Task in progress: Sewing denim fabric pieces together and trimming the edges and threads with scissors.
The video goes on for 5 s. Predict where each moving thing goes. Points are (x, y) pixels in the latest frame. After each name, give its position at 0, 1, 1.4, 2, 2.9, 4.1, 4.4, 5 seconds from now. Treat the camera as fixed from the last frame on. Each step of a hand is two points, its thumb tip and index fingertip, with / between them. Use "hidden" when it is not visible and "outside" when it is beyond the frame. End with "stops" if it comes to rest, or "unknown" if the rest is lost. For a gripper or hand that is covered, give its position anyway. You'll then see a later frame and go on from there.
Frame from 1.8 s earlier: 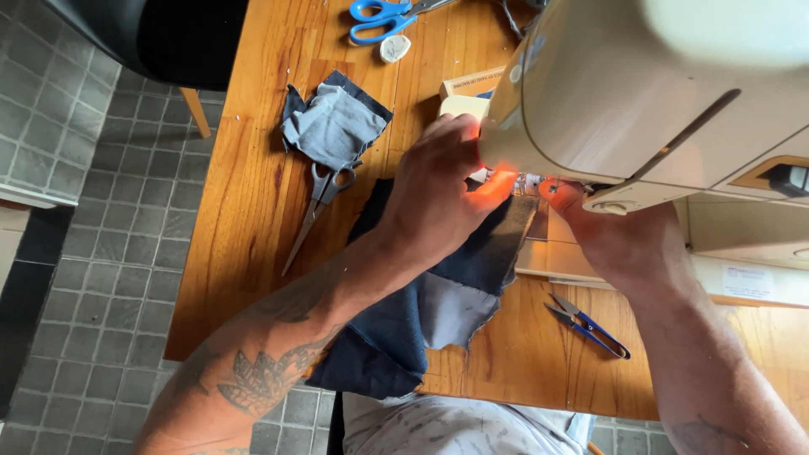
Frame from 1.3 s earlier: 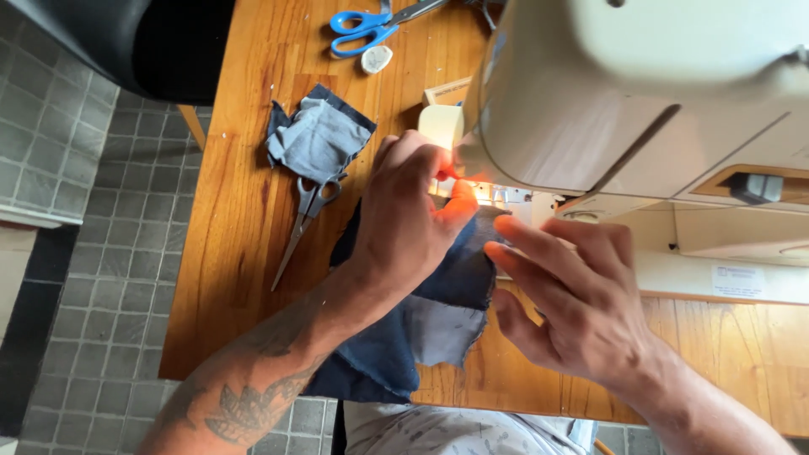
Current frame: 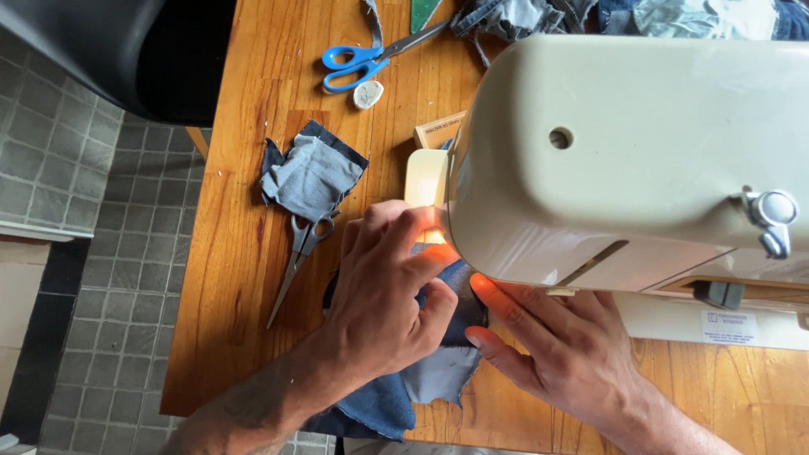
left hand: (429, 286)/(443, 269) (464, 303)/(472, 270) (470, 312)/(474, 264) (464, 314)/(477, 268) (475, 321)/(476, 263) (464, 318)/(473, 271) (463, 320)/(471, 269) (466, 316)/(474, 264)
right hand: (470, 329)/(487, 294) (472, 328)/(483, 291) (522, 328)/(487, 310) (493, 339)/(502, 326) (505, 345)/(506, 337) (536, 331)/(508, 314) (542, 302)/(519, 295) (567, 280)/(546, 290)

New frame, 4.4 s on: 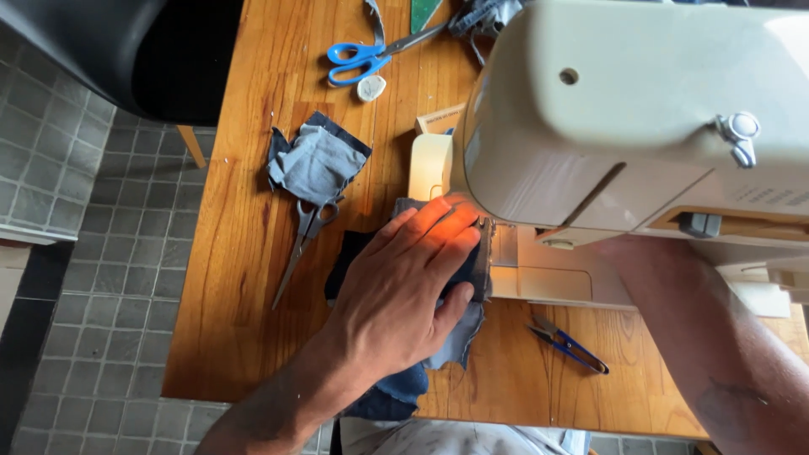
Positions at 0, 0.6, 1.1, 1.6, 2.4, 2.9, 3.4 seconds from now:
left hand: (465, 288)/(473, 239) (468, 285)/(475, 234) (467, 284)/(475, 236) (462, 282)/(476, 236) (461, 283)/(473, 236) (463, 274)/(470, 222) (467, 267)/(470, 221)
right hand: (538, 271)/(517, 264) (559, 253)/(541, 262) (487, 308)/(485, 291) (488, 320)/(478, 311) (485, 319)/(473, 310) (483, 308)/(475, 299) (499, 315)/(478, 300)

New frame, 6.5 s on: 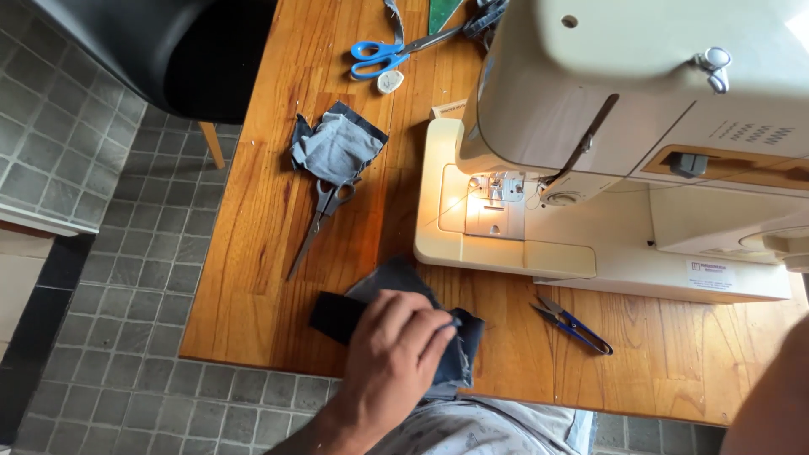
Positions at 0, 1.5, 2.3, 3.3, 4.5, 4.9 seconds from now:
dark blue and grey denim patchwork piece: (407, 322) (458, 329) stops
left hand: (455, 327)/(444, 319) (455, 231)/(450, 238) (475, 258)/(471, 259) (542, 187)/(545, 169) (426, 332)/(420, 329) (462, 260)/(450, 262)

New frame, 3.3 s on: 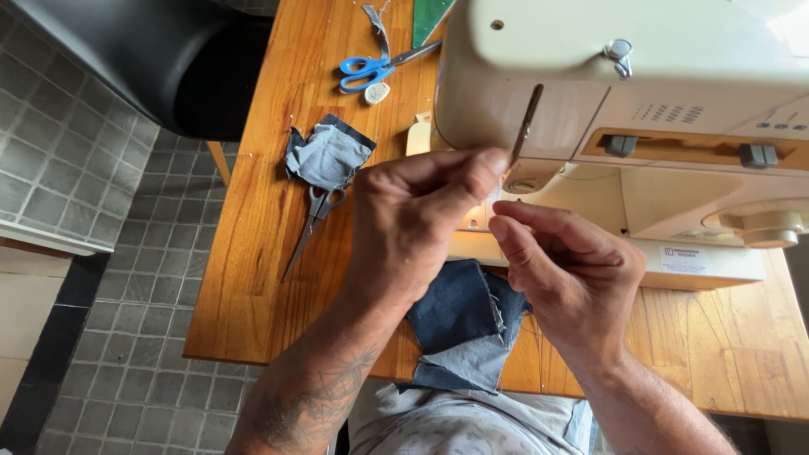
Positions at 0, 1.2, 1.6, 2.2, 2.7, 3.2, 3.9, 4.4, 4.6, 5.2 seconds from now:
left hand: (495, 164)/(503, 151) (411, 316)/(405, 313) (442, 246)/(431, 249) (461, 194)/(456, 177) (459, 186)/(462, 166) (464, 188)/(444, 174) (462, 194)/(458, 169) (435, 170)/(435, 163) stops
right hand: (501, 227)/(504, 209) (422, 310)/(412, 294) (449, 247)/(447, 237) (466, 189)/(465, 193) (466, 183)/(464, 185) (487, 190)/(480, 191) (488, 194)/(484, 193) (488, 199)/(492, 225) (485, 202)/(487, 236) (489, 208)/(488, 226)

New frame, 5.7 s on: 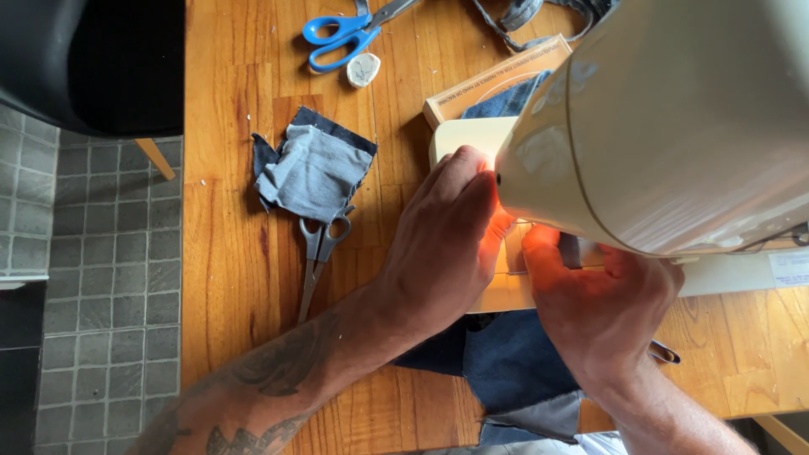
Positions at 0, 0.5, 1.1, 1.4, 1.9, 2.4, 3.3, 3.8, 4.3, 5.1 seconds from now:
left hand: (479, 211)/(495, 202) (478, 211)/(491, 201) (476, 214)/(491, 203) (478, 212)/(491, 204) (493, 209)/(495, 200) outside (541, 271)/(531, 271) (506, 231)/(491, 228) (498, 225)/(488, 225) (485, 231)/(491, 218)
right hand: (557, 230)/(564, 274) (559, 231)/(553, 266) (559, 228)/(560, 274) (562, 227)/(573, 280) (561, 222)/(582, 276) (566, 256)/(575, 254) (552, 268)/(559, 281) (563, 235)/(593, 294) (552, 234)/(587, 296) (555, 234)/(580, 288)

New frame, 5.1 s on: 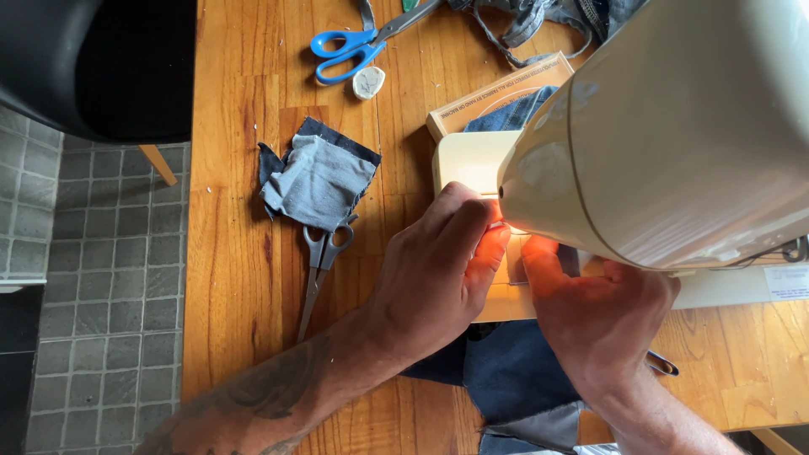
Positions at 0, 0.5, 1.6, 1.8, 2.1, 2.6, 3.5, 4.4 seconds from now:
right hand: (553, 243)/(578, 297) (553, 243)/(586, 303) (563, 241)/(582, 297) (562, 244)/(585, 302) (560, 244)/(589, 302) (558, 241)/(587, 301) (557, 239)/(570, 294) (564, 238)/(564, 281)

